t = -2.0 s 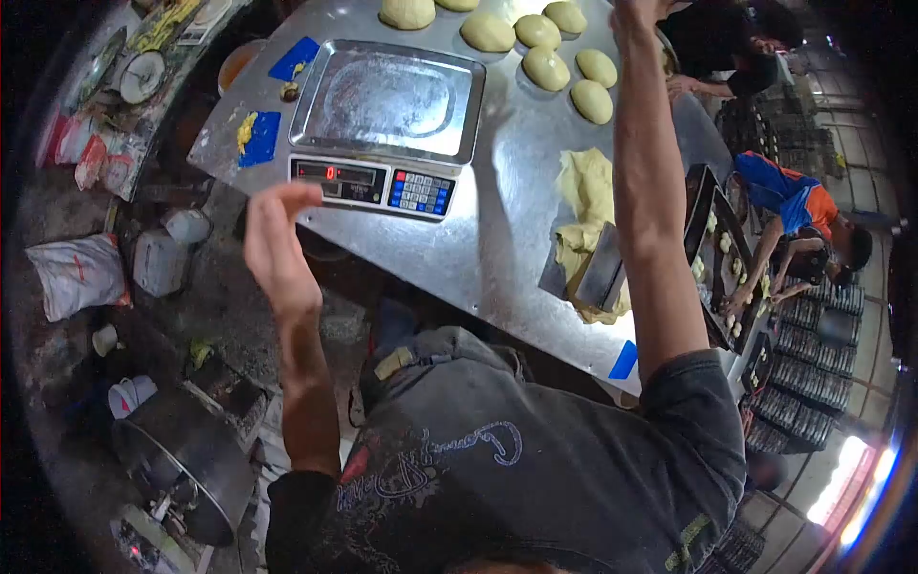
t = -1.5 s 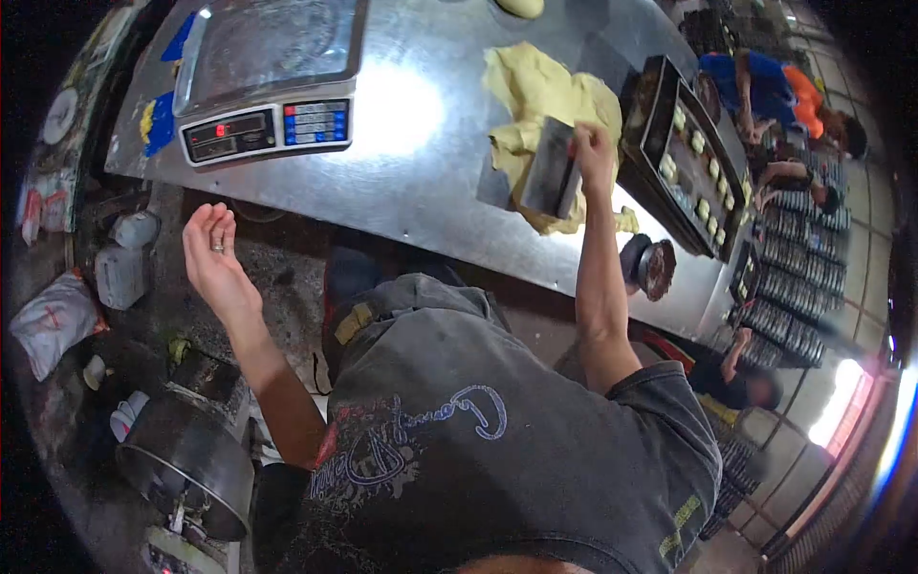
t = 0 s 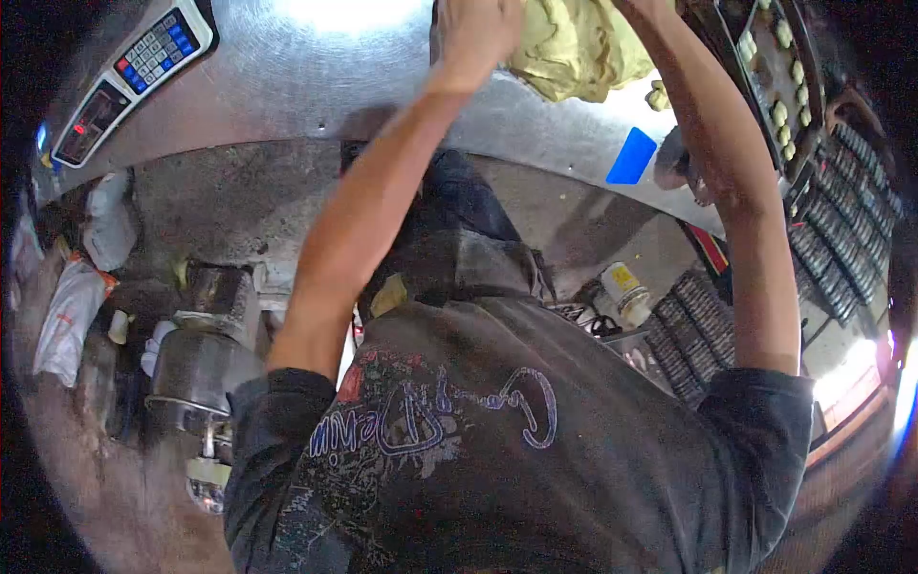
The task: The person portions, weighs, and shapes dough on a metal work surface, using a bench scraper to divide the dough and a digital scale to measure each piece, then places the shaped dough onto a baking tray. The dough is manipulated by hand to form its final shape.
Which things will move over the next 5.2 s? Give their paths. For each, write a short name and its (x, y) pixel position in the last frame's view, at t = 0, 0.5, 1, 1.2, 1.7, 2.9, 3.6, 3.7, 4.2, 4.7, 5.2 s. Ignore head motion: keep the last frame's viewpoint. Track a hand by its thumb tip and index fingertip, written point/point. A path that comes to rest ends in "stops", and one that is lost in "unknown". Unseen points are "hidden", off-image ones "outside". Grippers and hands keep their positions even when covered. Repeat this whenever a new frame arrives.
metal bench scraper: hidden (535, 63) (648, 91) (566, 10) (472, 8) (575, 143) (323, 21) (357, 3) (647, 151) (652, 122) (409, 81)
portion of yellow dough: hidden (504, 87) (487, 59) (456, 78) hidden hidden hidden hidden hidden hidden hidden
small scrap of dough: hidden hidden hidden hidden hidden hidden hidden hidden hidden (523, 35) (200, 136)

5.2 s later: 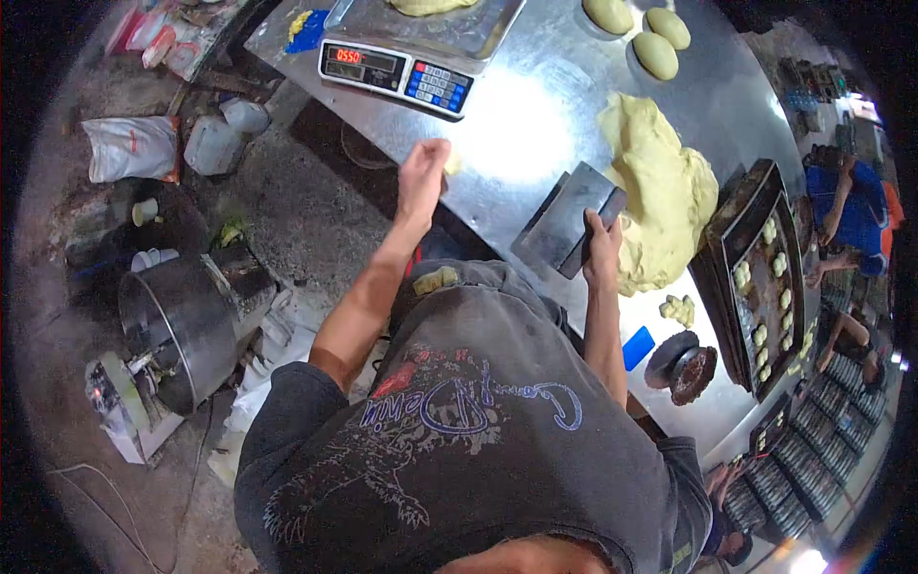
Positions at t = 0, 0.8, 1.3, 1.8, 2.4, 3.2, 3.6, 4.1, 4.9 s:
metal bench scraper: (577, 218) (629, 275) (631, 318) (561, 232) (584, 185) (627, 308) (656, 296) (628, 250) (678, 318)
small scrap of dough: hidden hidden (625, 227) (488, 185) outside hidden hidden hidden hidden
left hand: (447, 143)/(448, 143) outside (612, 251)/(617, 236) (508, 192)/(497, 175) (416, 18)/outside (646, 225)/(647, 218) (638, 249)/(642, 237) (551, 194)/(534, 143) (599, 259)/(624, 247)
right hand: (589, 209)/(594, 201) (649, 277)/(655, 275) (648, 322)/(653, 319) (571, 226)/(584, 215) (595, 181)/(609, 178) (644, 313)/(648, 310) (674, 301)/(681, 296) (645, 248)/(653, 240) (701, 331)/(705, 331)

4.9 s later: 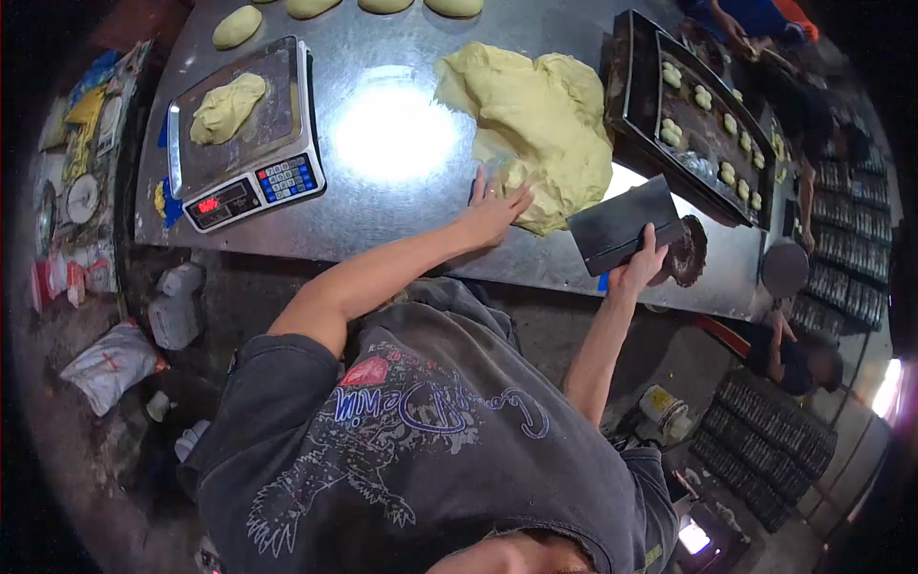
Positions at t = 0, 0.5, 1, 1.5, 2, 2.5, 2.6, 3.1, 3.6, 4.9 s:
metal bench scraper: (624, 224) (567, 180) stops
portion of yellow dough: (228, 108) (228, 108) (218, 107) (226, 86) (380, 220) (474, 267) (463, 252) (400, 220) (368, 184) (511, 345)
left hand: (515, 222)/(531, 195) (287, 172)/(284, 159) (241, 167)/(227, 155) (240, 141)/(236, 147) (346, 200)/(374, 173) (394, 287)/(426, 252) (358, 308)/(357, 269) (325, 261)/(332, 246) (288, 154)/(335, 149) (531, 393)/(529, 193)
right hand: (651, 223)/(658, 219) (487, 116)/(483, 112) (220, 141)/(208, 130) (216, 52)/(208, 64) (369, 261)/(362, 238) (482, 206)/(457, 225) (493, 188)/(470, 205) (375, 204)/(385, 218) (557, 141)/(540, 132) (489, 380)/(492, 298)

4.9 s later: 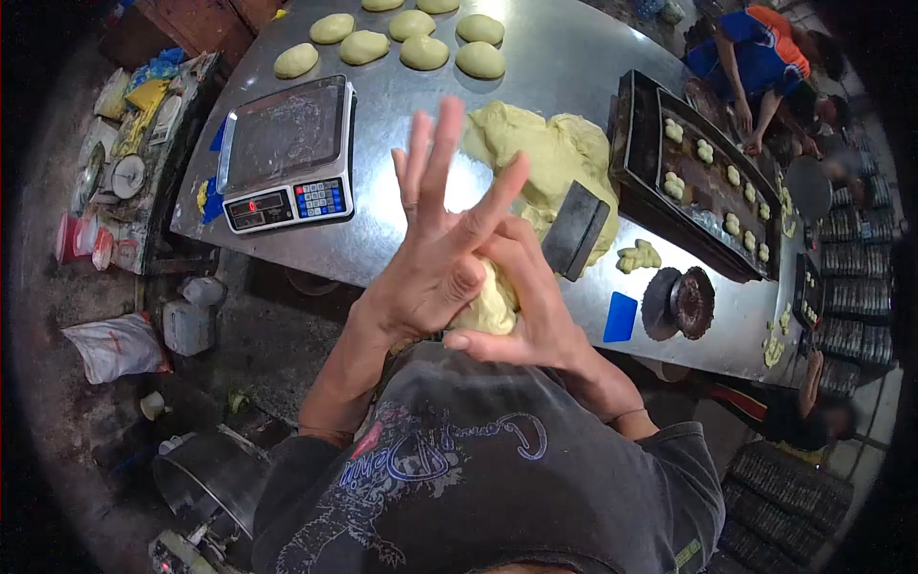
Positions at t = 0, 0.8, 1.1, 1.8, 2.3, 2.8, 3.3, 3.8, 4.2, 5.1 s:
metal bench scraper: (575, 230) (575, 230) (575, 230) (574, 230) (597, 227) (616, 240) (640, 274) (556, 214) (496, 209) (451, 224)
portion of yellow dough: (486, 298) (551, 244) (548, 38) (537, 53) stops
portion of yellow dough: hidden hidden hidden hidden hidden hidden hidden (534, 243) (531, 261) (437, 270)
left hand: (489, 299)/(489, 139) (403, 163)/(395, 126) (475, 342)/(499, 277) (693, 455)/(757, 445) (690, 474)/(740, 458) (658, 477)/(697, 467) (559, 261)/(565, 224) (539, 264)/(548, 241) (537, 307)/(524, 267) (411, 247)/(422, 248)
right hand: (460, 321)/(466, 238) (540, 138)/(504, 132) (578, 21)/(571, 10) (580, 265)/(576, 268) (603, 257)/(595, 254) (630, 241)/(629, 227) (646, 271)/(646, 265) (561, 228)/(570, 211) (501, 219)/(504, 201) (451, 242)/(463, 235)

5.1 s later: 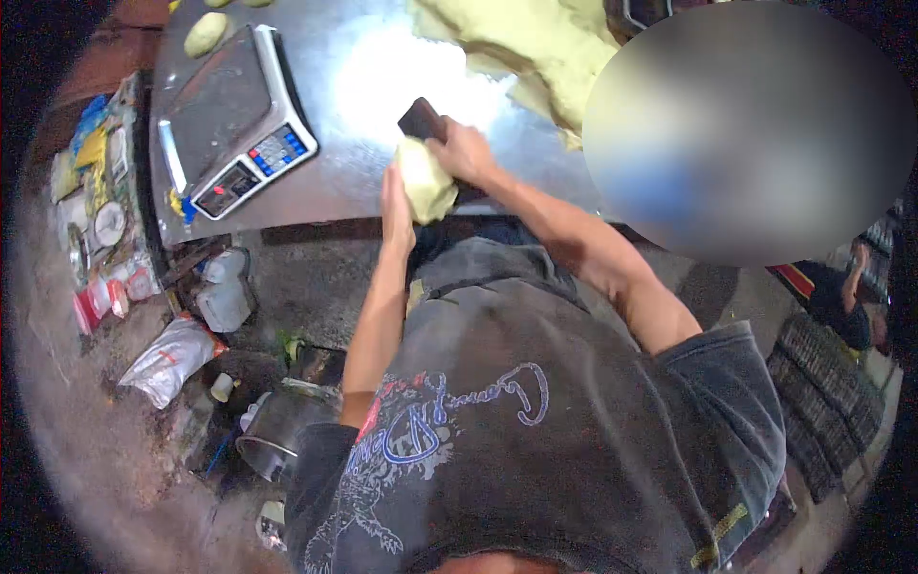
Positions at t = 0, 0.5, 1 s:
metal bench scraper: (425, 125) (433, 114) (596, 198)
portion of yellow dough: (425, 179) (180, 141) (212, 111)
left hand: (385, 166)/(401, 160) (141, 163)/(164, 132) (190, 75)/(163, 84)
right hand: (431, 145)/(445, 131) (460, 93)/(468, 87) (609, 187)/(613, 181)

